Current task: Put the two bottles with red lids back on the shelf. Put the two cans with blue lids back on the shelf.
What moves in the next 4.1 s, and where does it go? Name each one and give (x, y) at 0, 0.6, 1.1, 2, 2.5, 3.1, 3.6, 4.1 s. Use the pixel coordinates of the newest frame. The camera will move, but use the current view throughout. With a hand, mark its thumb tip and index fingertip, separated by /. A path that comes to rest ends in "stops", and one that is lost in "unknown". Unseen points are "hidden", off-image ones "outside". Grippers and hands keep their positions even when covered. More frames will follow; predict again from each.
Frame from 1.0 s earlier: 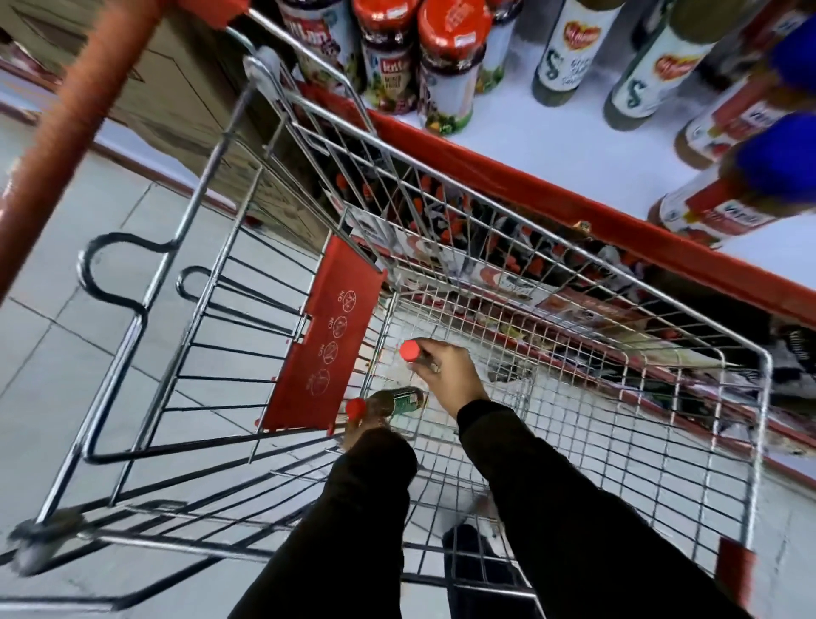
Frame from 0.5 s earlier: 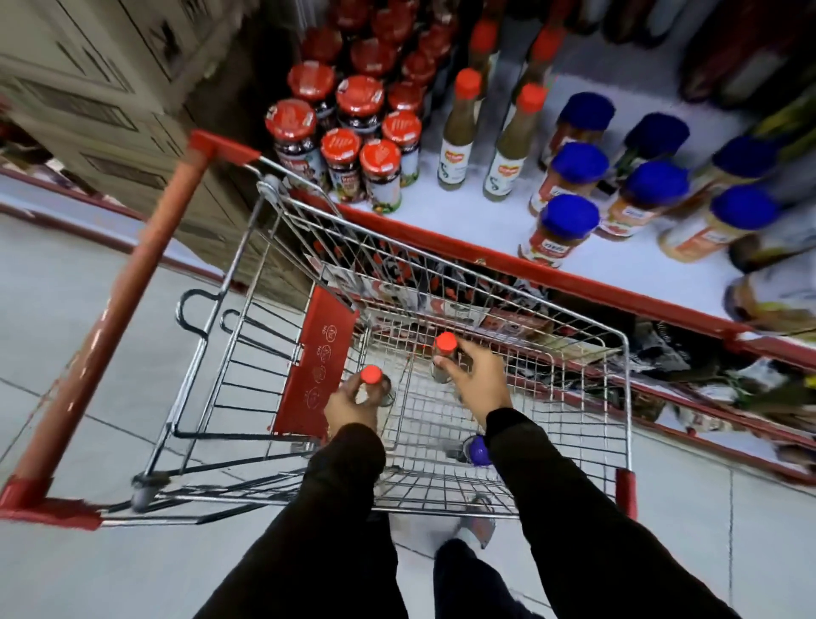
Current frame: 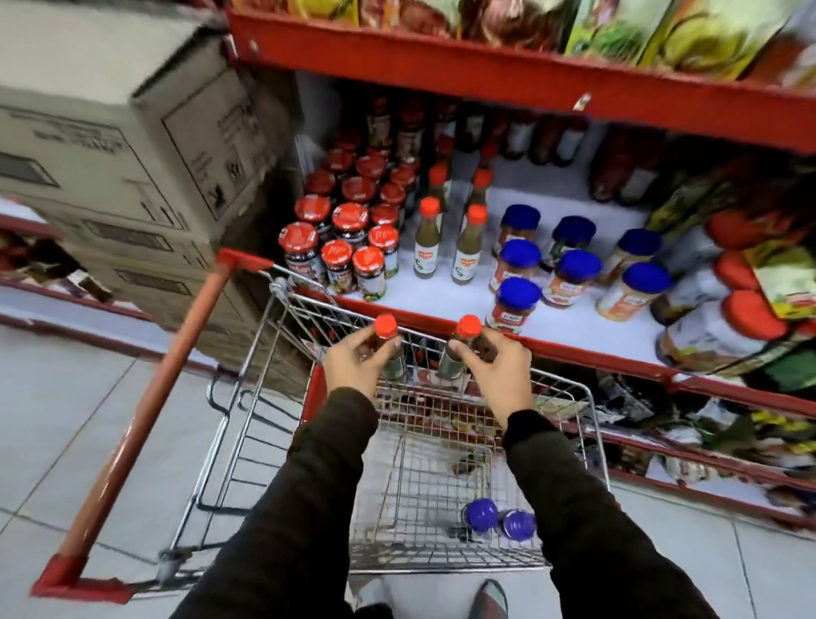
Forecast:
green sauce bottle with red cap: (390, 350) (418, 277) (411, 273) stops
green sauce bottle with red cap: (458, 350) (468, 284) stops
blue-lidded jar with green label: (479, 516) (479, 516) (479, 516) (479, 516) (479, 511) (486, 457) (531, 394) (579, 308)
blue-lidded jar with orange label: (516, 525) (516, 525) (516, 525) (516, 525) (512, 514) (549, 476) (628, 426) (674, 332)
left hand: (401, 342)/(385, 329) (429, 262)/(421, 251) (431, 272)/(406, 250) (474, 512)/(473, 471) (480, 523)/(474, 494) (497, 476)/(478, 449) (549, 420)/(521, 390) (598, 331)/(564, 300)
right hand: (451, 343)/(460, 333) (462, 272)/(471, 267) (462, 281)/(480, 262) (536, 520)/(524, 486) (524, 529)/(509, 501) (533, 490)/(544, 466) (616, 444)/(627, 415) (652, 340)/(675, 322)

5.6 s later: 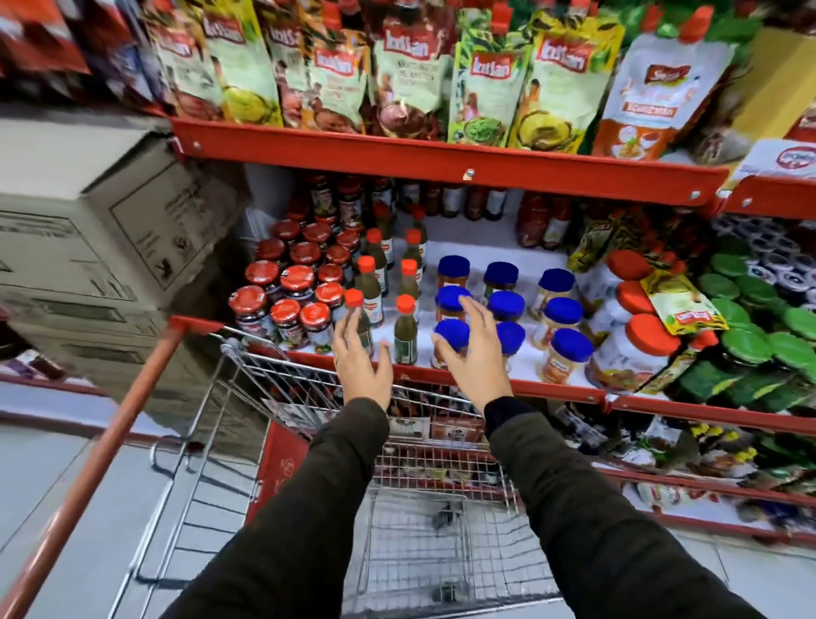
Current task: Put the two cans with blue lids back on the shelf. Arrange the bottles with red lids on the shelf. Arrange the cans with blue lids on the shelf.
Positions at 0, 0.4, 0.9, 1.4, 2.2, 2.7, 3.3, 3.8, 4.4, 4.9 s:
left hand: (382, 341)/(360, 312) (362, 315)/(354, 296) (370, 313)/(356, 303) (361, 320)/(354, 305) (366, 318)/(359, 307) (369, 330)/(336, 311) (484, 339)/(481, 342) (493, 327)/(497, 335) (484, 361)/(505, 370) (554, 335)/(563, 343)
right hand: (439, 335)/(462, 300) (392, 323)/(406, 316) (398, 328)/(403, 309) (397, 322)/(405, 311) (397, 325)/(405, 311) (430, 326)/(441, 313) (534, 323)/(528, 321) (549, 333)/(522, 339) (584, 375)/(560, 379) (604, 361)/(581, 354)

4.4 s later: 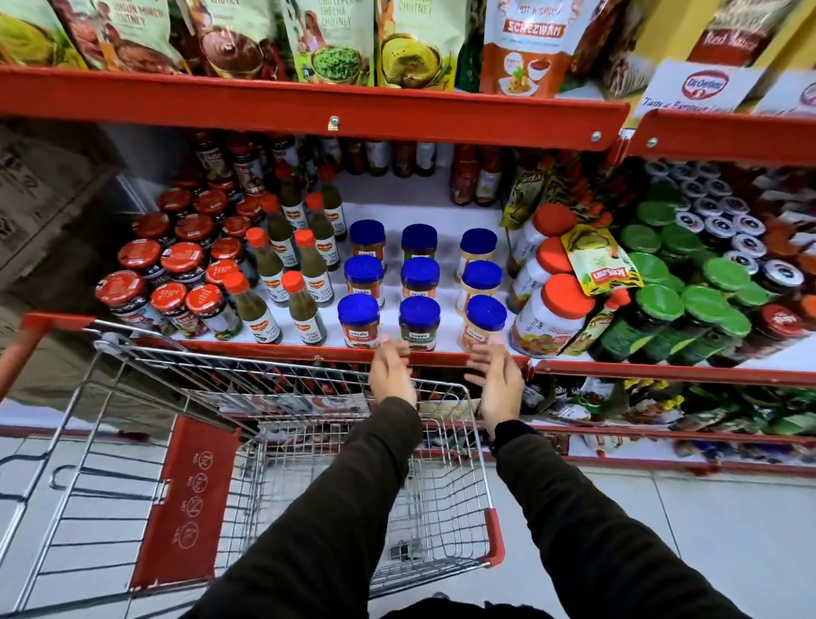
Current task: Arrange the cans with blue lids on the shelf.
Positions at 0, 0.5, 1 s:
left hand: (388, 340)/(412, 347) (462, 305)/(478, 312) (474, 315)/(490, 318)
right hand: (495, 346)/(473, 351) (514, 330)/(497, 322) (519, 319)/(498, 314)

